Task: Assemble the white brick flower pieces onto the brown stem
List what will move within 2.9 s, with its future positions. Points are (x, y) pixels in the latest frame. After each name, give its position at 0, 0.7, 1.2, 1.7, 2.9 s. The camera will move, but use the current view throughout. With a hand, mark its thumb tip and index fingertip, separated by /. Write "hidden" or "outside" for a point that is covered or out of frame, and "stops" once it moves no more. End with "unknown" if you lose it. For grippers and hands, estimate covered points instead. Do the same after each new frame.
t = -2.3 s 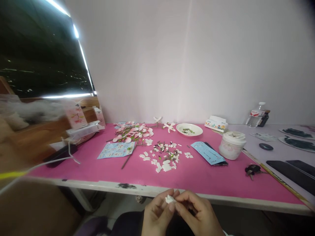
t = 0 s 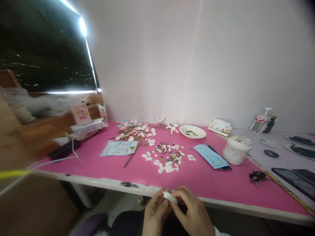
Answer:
white brick petal: (170, 197) (156, 180) hidden hidden (152, 178)
left hand: (167, 198)/(165, 189) (151, 170)/(154, 169) (159, 169)/(160, 170) (161, 169)/(160, 171) unknown
right hand: (173, 199)/(172, 200) (167, 173)/(165, 174) (171, 171)/(170, 172) (170, 172)/(171, 175) unknown

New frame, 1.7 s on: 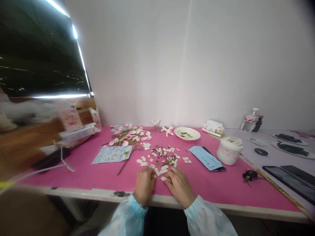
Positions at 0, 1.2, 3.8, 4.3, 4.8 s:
white brick petal: (164, 179) hidden hidden hidden (170, 230)

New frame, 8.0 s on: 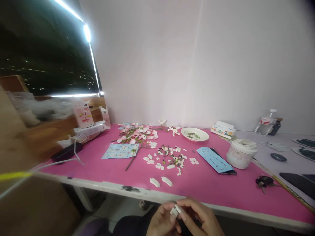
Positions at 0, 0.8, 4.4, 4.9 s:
left hand: (174, 212)/(178, 207) (170, 210)/(169, 206) unknown

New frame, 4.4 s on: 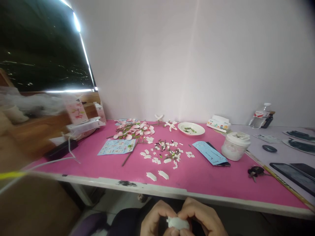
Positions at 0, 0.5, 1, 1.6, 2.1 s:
white brick petal: hidden hidden (171, 212) (171, 174) (171, 175)

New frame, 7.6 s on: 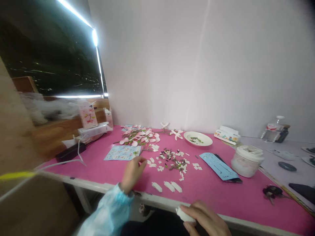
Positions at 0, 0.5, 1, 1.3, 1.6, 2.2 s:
brown flower stem: (141, 152) (141, 152) (141, 152) (147, 134) (141, 131) (98, 113)
left hand: (148, 160)/(147, 163) (145, 145)/(143, 143) (147, 145)/(146, 143) (147, 144)/(145, 142) (143, 139)/(142, 138) (139, 131)/(139, 131)

